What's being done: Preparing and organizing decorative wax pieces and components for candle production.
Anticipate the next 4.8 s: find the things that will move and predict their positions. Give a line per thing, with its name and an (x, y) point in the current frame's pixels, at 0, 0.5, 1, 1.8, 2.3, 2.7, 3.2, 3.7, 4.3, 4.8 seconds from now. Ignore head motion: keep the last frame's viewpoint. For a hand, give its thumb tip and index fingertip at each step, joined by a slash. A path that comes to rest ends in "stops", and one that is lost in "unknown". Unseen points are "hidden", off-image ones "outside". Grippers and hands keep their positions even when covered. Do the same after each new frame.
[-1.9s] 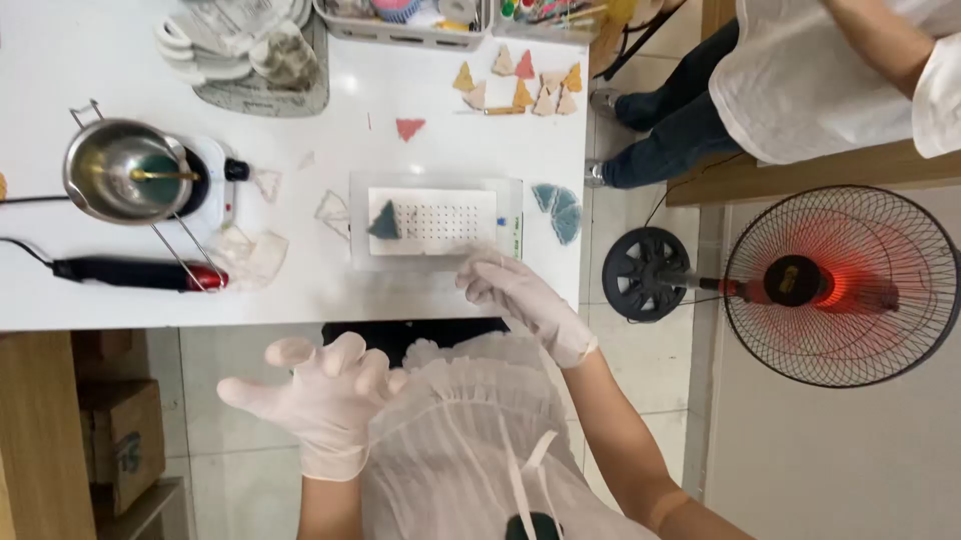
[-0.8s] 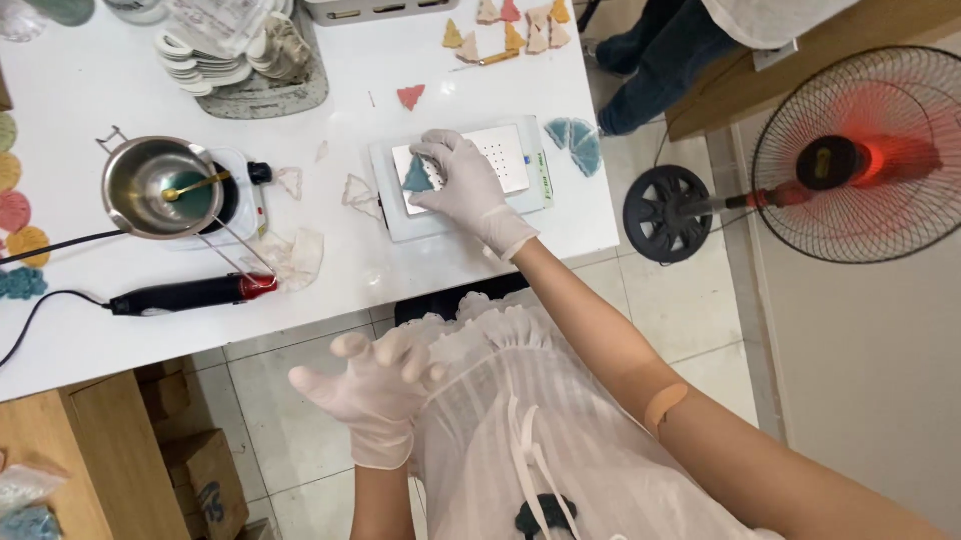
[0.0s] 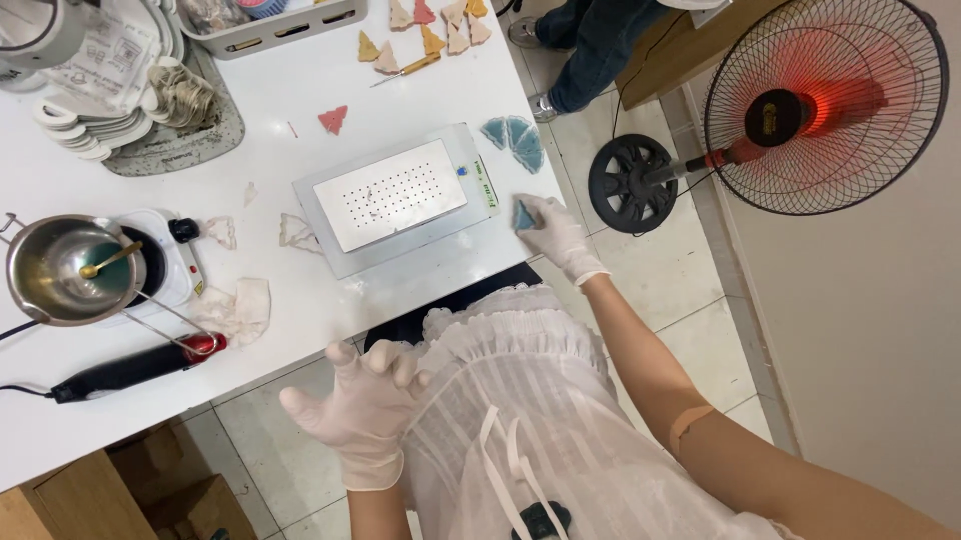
teal tree-shaped wax piece: (522, 218) (513, 188) (519, 171) stops
small translucent scraper: (249, 193) (249, 193) (249, 193) (249, 193) (249, 193) (249, 193) (249, 193) (249, 193) (326, 215) (399, 236)
left hand: (279, 399)/(339, 355) (319, 359)/(382, 314) (318, 356)/(382, 311) (305, 361)/(363, 314) (271, 385)/(318, 328) (216, 437)/(252, 375) (217, 373)/(224, 355) (290, 232)/(289, 222) (252, 178)/(254, 184) (377, 252)/(354, 218)
right hand: (520, 235)/(520, 197) (496, 217)/(533, 187) (506, 184)/(543, 167) (504, 176)/(546, 151) (537, 201)/(580, 168) (514, 141)/(524, 111) (437, 164)/(431, 150) (454, 175)/(449, 159) (527, 180)/(525, 160) (387, 259)/(378, 230)

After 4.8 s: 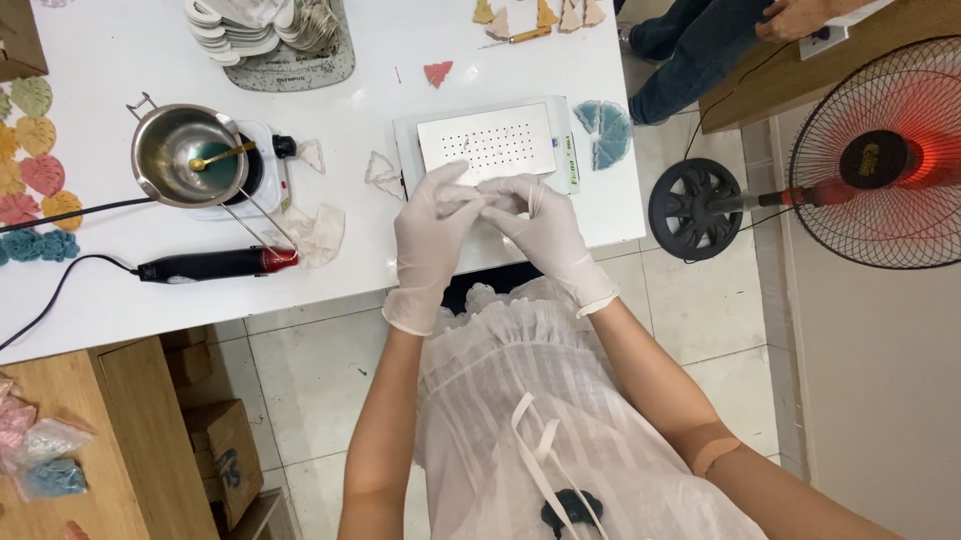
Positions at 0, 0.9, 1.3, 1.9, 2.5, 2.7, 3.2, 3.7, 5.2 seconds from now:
small translucent scraper: (488, 199) (497, 142) (531, 123) (538, 143) (542, 154) (505, 165) (511, 173) (514, 173) (494, 128)
left hand: (479, 202)/(464, 166) (470, 219)/(435, 161) (466, 219)/(437, 159) (452, 211)/(437, 156) (459, 217)/(441, 155) (456, 216)/(439, 156) (457, 217)/(441, 158) stops
right hand: (486, 211)/(483, 182) (498, 147)/(502, 147) (536, 128)/(541, 127) (541, 145)/(543, 146) (543, 161)/(547, 164) (509, 171)/(514, 174) (512, 178)/(517, 181) (516, 177)/(522, 184) (493, 132)/(501, 136)

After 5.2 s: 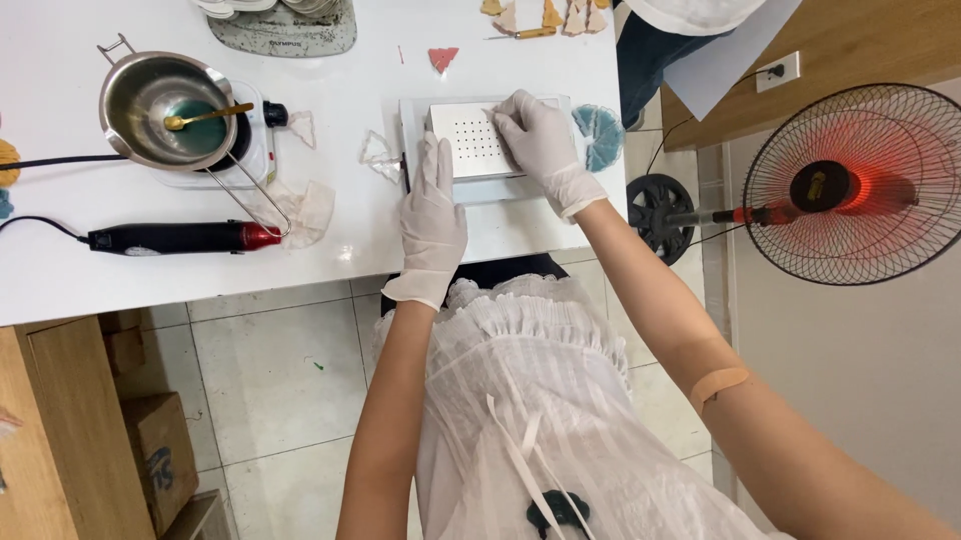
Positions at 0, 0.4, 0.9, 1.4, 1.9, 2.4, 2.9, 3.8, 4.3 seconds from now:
small translucent scraper: (490, 114) (483, 120) (488, 120) (476, 126) (453, 149) (462, 155) (433, 162) (176, 96) (182, 90)
left hand: (454, 206)/(437, 138) (454, 205)/(437, 139) (453, 206)/(435, 139) (465, 208)/(412, 149) (462, 209)/(418, 162) (462, 203)/(417, 156) (452, 194)/(425, 155) (173, 117)/(173, 93) (142, 97)/(138, 94)
right hand: (493, 117)/(500, 122) (489, 130)/(496, 132) (487, 125)/(493, 128) (474, 136)/(486, 144) (460, 150)/(467, 147) (464, 159)/(473, 166) (436, 166)/(447, 173) (191, 118)/(187, 113) (191, 91)/(186, 83)

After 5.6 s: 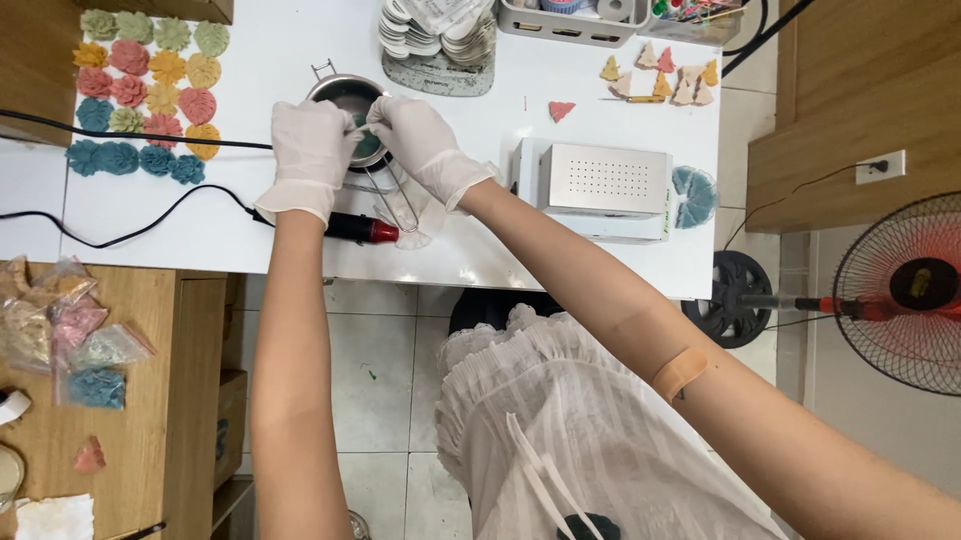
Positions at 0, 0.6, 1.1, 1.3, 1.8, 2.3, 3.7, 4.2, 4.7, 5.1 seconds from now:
small translucent scraper: (360, 129) hidden hidden hidden (475, 208) stops
clear organizer box of dyes and tools: (694, 15) (694, 15) (694, 15) (694, 15) (694, 15) (694, 15) (723, 18) (711, 104) (630, 180) (633, 174)
left hand: (368, 133)/(350, 134) (366, 128)/(334, 140) (419, 133)/(400, 139) (449, 181)/(448, 185) (460, 200)/(431, 175) (575, 124)/(570, 115) (510, 233)/(510, 217) (560, 215)/(550, 190) (579, 230)/(552, 178) (580, 218)/(547, 159)
right hand: (373, 129)/(376, 122) (416, 134)/(422, 129) (463, 262)/(459, 266) (465, 237)/(458, 238) (488, 313)/(487, 286) (538, 331)/(560, 324) (765, 47)/(753, 51) (782, 122)/(767, 130) (683, 207)/(671, 211) (690, 200)/(702, 196)

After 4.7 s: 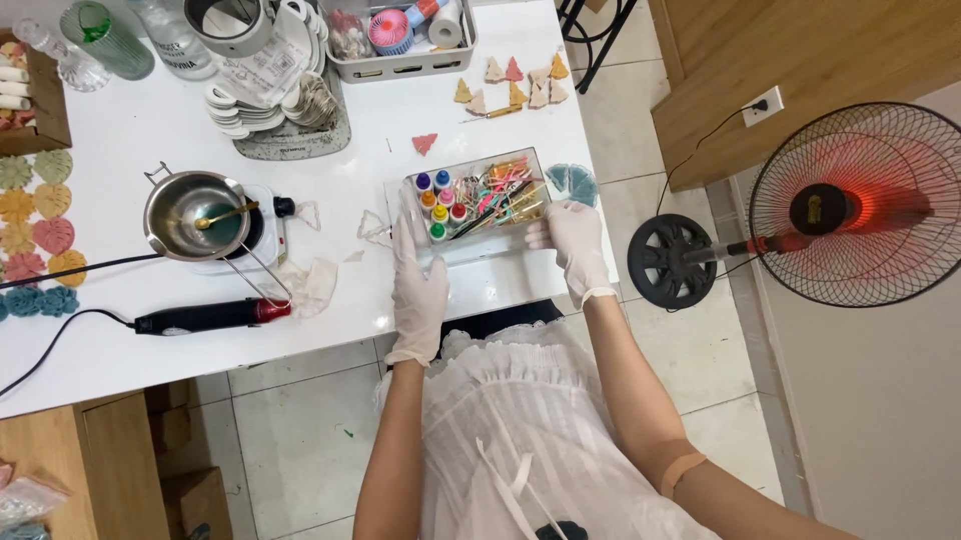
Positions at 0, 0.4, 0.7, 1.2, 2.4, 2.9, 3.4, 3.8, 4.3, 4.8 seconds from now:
left hand: (437, 260)/(398, 217) (435, 248)/(385, 200) (449, 249)/(399, 190) (452, 250)/(406, 191) (469, 256)/(421, 214) (493, 257)/(494, 212) stops
right hand: (547, 206)/(539, 212) (543, 201)/(558, 192) (480, 227)/(473, 202) (471, 220)/(468, 202) (474, 210)/(474, 198) (488, 211)/(488, 200) (485, 213)/(486, 198) (485, 212)/(486, 199) (486, 213)/(486, 201) (524, 168)/(522, 158)

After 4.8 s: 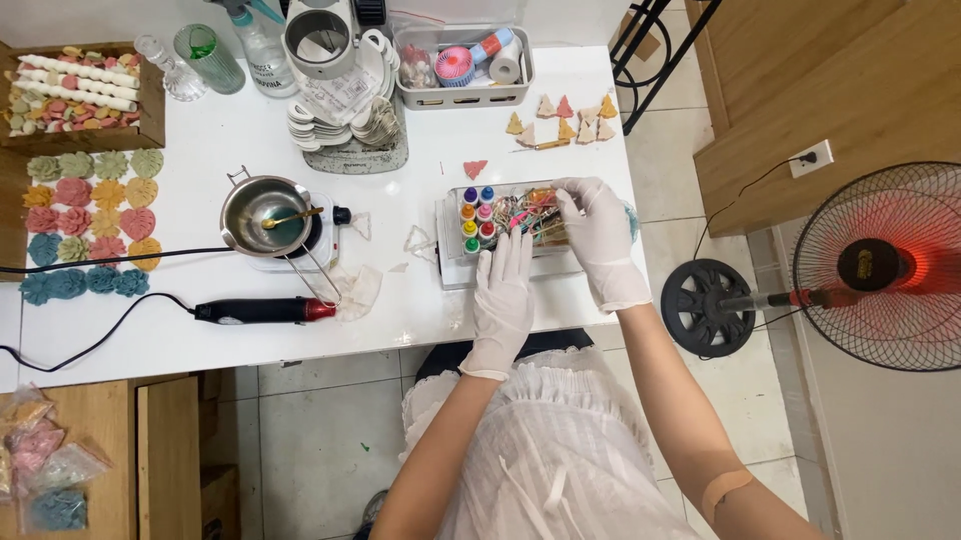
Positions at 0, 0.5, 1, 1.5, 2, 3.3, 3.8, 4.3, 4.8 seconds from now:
small teal-handled scissors: hidden hidden hidden hidden hidden (359, 216) (290, 304) outside hidden
left hand: (520, 283)/(522, 234) (519, 281)/(524, 232) (526, 285)/(526, 233) (565, 332)/(569, 304) (551, 299)/(558, 270) (504, 264)/(497, 244) (321, 320)/(339, 288) outside (413, 314)/(429, 312)
right hand: (559, 197)/(558, 187) (551, 205)/(553, 190) (533, 210)/(530, 199) (596, 222)/(588, 213) (545, 202)/(553, 203) (412, 179)/(396, 160) (347, 280)/(304, 282) outside/(139, 524) outside

